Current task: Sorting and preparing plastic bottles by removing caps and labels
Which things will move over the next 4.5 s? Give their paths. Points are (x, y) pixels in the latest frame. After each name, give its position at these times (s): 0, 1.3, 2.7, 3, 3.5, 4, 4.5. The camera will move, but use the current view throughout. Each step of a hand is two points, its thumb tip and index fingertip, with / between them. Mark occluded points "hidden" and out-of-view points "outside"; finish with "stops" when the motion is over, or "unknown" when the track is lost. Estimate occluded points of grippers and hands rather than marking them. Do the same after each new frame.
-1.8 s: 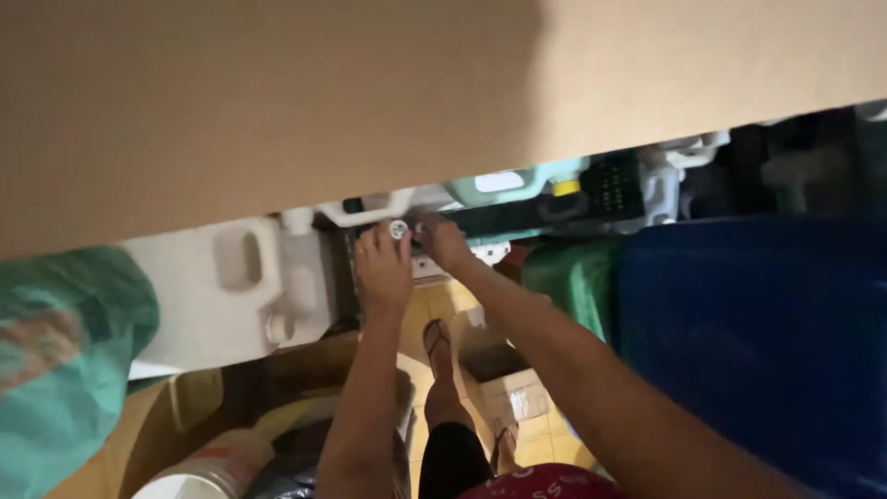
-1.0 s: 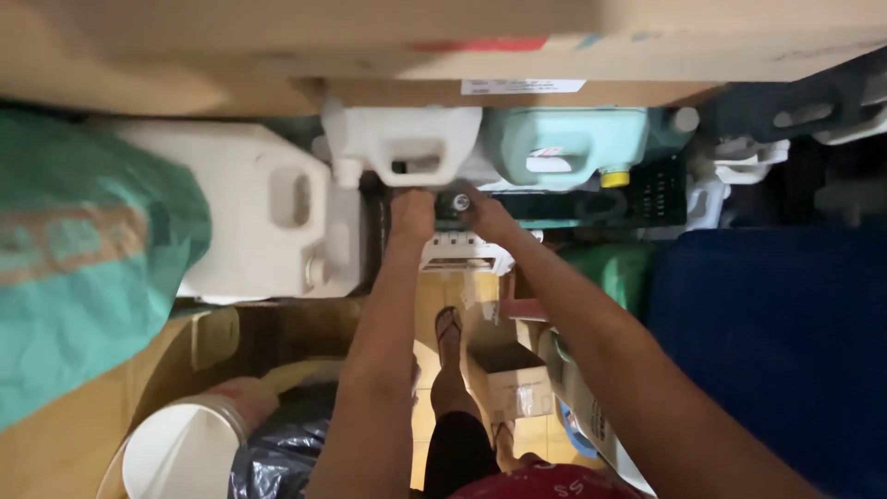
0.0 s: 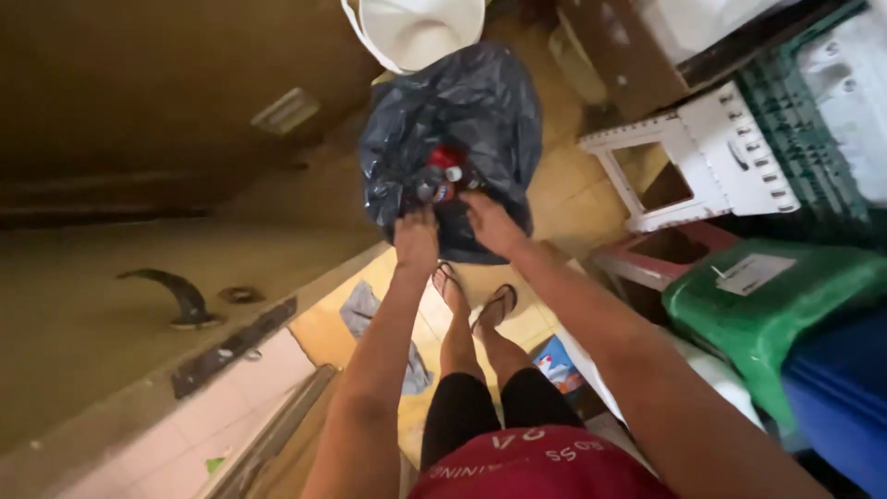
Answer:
clear Coca-Cola bottle with white cap: (448, 166) (453, 200) (449, 329) (448, 318) (442, 331) (438, 335) (435, 338)
red Coca-Cola label: (443, 157) (451, 214) (454, 323) (457, 318) (451, 327) stops
left hand: (438, 224)/(430, 203) (471, 256)/(424, 173) (441, 312)/(422, 312) (445, 307)/(442, 312) (438, 317)/(419, 319) (427, 326)/(411, 327) (416, 312)/(411, 316)
right hand: (467, 208)/(457, 191) (484, 133)/(490, 96) (420, 201)/(428, 196) (422, 198)/(429, 190) (422, 196)/(431, 189) (421, 193)/(430, 188) (386, 212)/(402, 206)

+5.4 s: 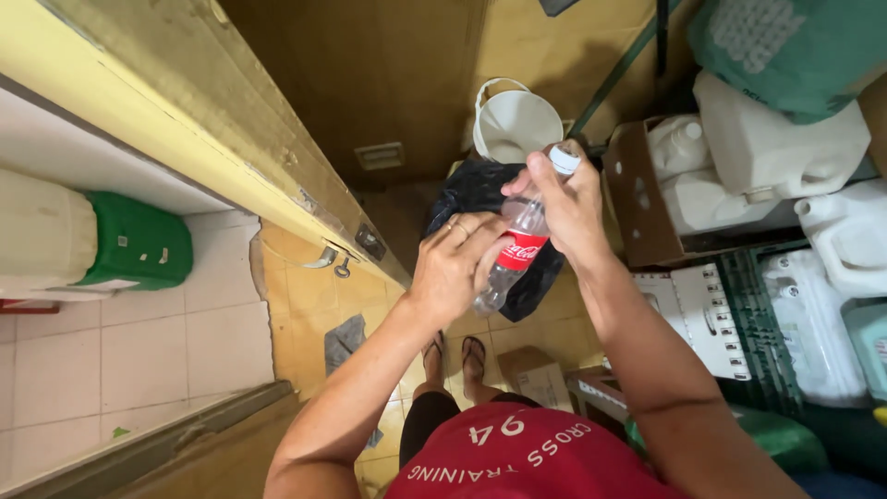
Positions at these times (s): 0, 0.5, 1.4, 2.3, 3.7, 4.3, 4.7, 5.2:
clear Coca-Cola bottle with white cap: (520, 241) (524, 220) (534, 231) (532, 252) (465, 290) (469, 193) (450, 141) (529, 150)
clear Fanta bottle with orange cap: hidden hidden hidden hidden (537, 220) (527, 248) (505, 278) (531, 269)
red Coca-Cola label: (518, 249) (512, 222) (505, 252) (467, 229) (440, 292) (471, 307) (496, 318) hidden
orange Fanta label: hidden hidden hidden hidden (544, 214) (526, 248) (516, 266) (536, 262)
left hand: (509, 240)/(510, 228) (507, 299)/(505, 295) (541, 283)/(501, 236) (471, 224)/(470, 192) (492, 311)/(451, 281) (537, 281)/(500, 232) (489, 240)/(536, 281) (555, 287)/(525, 249)
right hand: (536, 155)/(535, 162) (551, 129)/(553, 131) (551, 135)/(545, 144) (538, 157)/(533, 164) (578, 178)/(581, 161) (547, 146)/(547, 140) (562, 163)/(559, 160) (584, 161)/(595, 155)

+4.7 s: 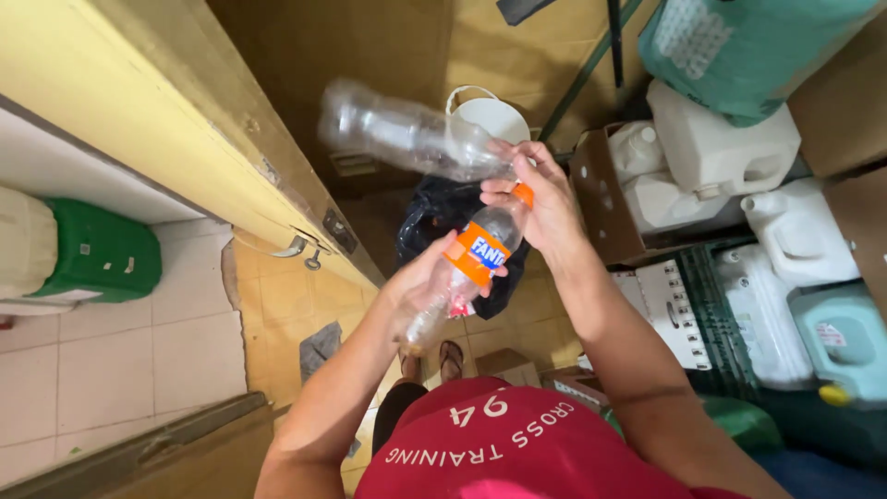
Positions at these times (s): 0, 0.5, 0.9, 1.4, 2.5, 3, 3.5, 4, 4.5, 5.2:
clear Coca-Cola bottle with white cap: (413, 136) (489, 146) (464, 166) (501, 149) (510, 140) (513, 136) (519, 145) (534, 138) (542, 126) (554, 123)
clear Fanta bottle with orange cap: (468, 266) (493, 257) (493, 272) (501, 245) (508, 234) (513, 229) (512, 233) (521, 229) (520, 224) (526, 219)
red Coca-Cola label: (460, 305) hidden hidden hidden (489, 250) (477, 242) (466, 234) (477, 259) (470, 243) (480, 252)
orange Fanta label: (478, 254) (498, 251) (504, 260) (504, 244) (509, 242) (512, 242) (514, 234) (523, 229) (520, 224) (526, 219)
left hand: (452, 230)/(498, 269) (515, 273)/(487, 239) (490, 236)/(501, 235) (514, 259)/(506, 249) (505, 235)/(507, 223) (510, 236)/(510, 222) (485, 223)/(496, 218) (504, 249)/(500, 236) (508, 238)/(497, 235) (505, 230)/(505, 230)
right hand: (518, 155)/(516, 154) (539, 155)/(550, 151) (551, 160)/(550, 158) (569, 161)/(578, 159) (561, 165)/(579, 161) (554, 164)/(577, 161) (588, 156)/(600, 155) (611, 151)/(622, 156) (614, 165)/(629, 164) (623, 168)/(639, 166)

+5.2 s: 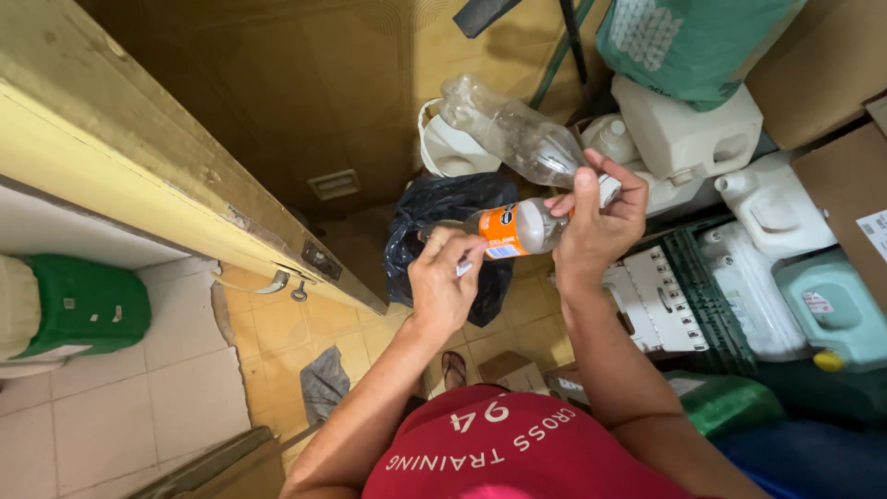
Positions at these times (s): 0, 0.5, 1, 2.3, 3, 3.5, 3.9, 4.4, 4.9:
clear Coca-Cola bottle with white cap: (517, 134) (527, 139) (536, 147) (536, 281) (540, 270) (544, 261) (489, 285) (328, 363) (137, 399)
clear Fanta bottle with orange cap: (502, 230) (500, 232) (519, 232) hidden (503, 269) (602, 255) (573, 284) (409, 342) (219, 378)
clear Fanta bottle with orange cap: hidden hidden hidden hidden hidden (477, 235) (435, 268) (267, 367) (52, 391)
red Coca-Cola label: (462, 268) hidden hidden (438, 401) hidden hidden hidden hidden (154, 415)
orange Fanta label: (502, 230) (509, 224) (503, 245) (432, 406) (363, 410) hidden hidden hidden (119, 427)
orange Fanta label: hidden hidden hidden hidden hidden (478, 236) (431, 272) (274, 361) (101, 366)
left hand: (483, 243)/(483, 243) (474, 260)/(478, 266) (496, 271)/(480, 266) (439, 358)/(449, 373) (384, 390)/(381, 413) (462, 278)/(435, 233) (441, 298)/(417, 246) (269, 388)/(266, 389) (120, 401)/(130, 400)
right hand: (589, 171)/(604, 167) (621, 157)/(610, 161) (601, 151)/(616, 153) (520, 260)/(526, 256) (417, 251)/(426, 258) (514, 224)/(510, 206) (477, 244)/(465, 220) (319, 330)/(302, 305) (100, 334)/(106, 310)

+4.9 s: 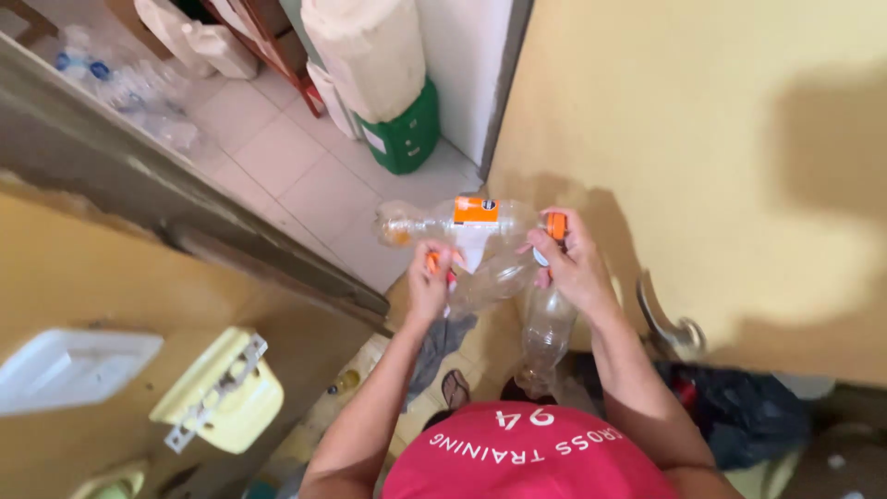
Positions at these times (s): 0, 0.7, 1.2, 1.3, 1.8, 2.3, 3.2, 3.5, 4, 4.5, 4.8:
clear Coca-Cola bottle with white cap: (492, 281) (378, 68) hidden hidden hidden hidden outside outside outside outside outside
clear Fanta bottle with orange cap: (546, 333) (450, 63) (233, 4) outside outside outside outside outside outside outside outside
clear Fanta bottle with orange cap: (468, 225) (352, 42) outside outside outside outside outside outside outside outside outside
orange Fanta label: (474, 226) (346, 69) outside outside hidden hidden outside stops
left hand: (449, 251)/(451, 255) (359, 53)/(341, 46) outside outside outside outside outside outside outside outside outside
right hand: (534, 232)/(540, 216) (375, 37)/(377, 22) outside outside outside outside outside outside outside outside outside

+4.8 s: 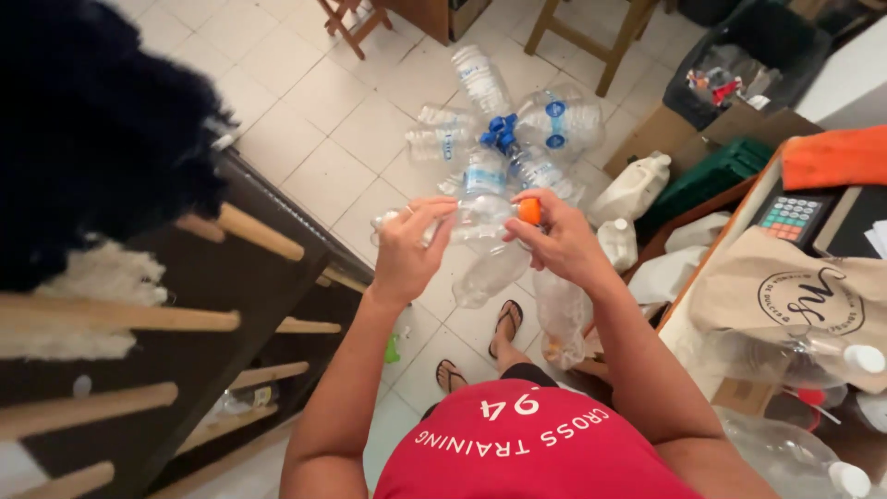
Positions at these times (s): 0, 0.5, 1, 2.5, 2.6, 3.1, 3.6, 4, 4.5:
clear Coca-Cola bottle with white cap: (491, 273) (494, 284) (502, 279) outside outside outside outside outside outside
clear Fanta bottle with orange cap: (560, 316) (566, 329) (571, 327) (387, 457) outside outside outside outside outside
clear Fanta bottle with orange cap: (460, 220) (462, 233) (468, 229) outside outside outside outside outside outside
left hand: (454, 217)/(458, 211) (462, 241)/(465, 234) (461, 232)/(465, 225) outside outside outside outside outside outside
right hand: (511, 222)/(514, 202) (507, 242)/(514, 218) (516, 238)/(522, 214) outside outside outside outside outside outside

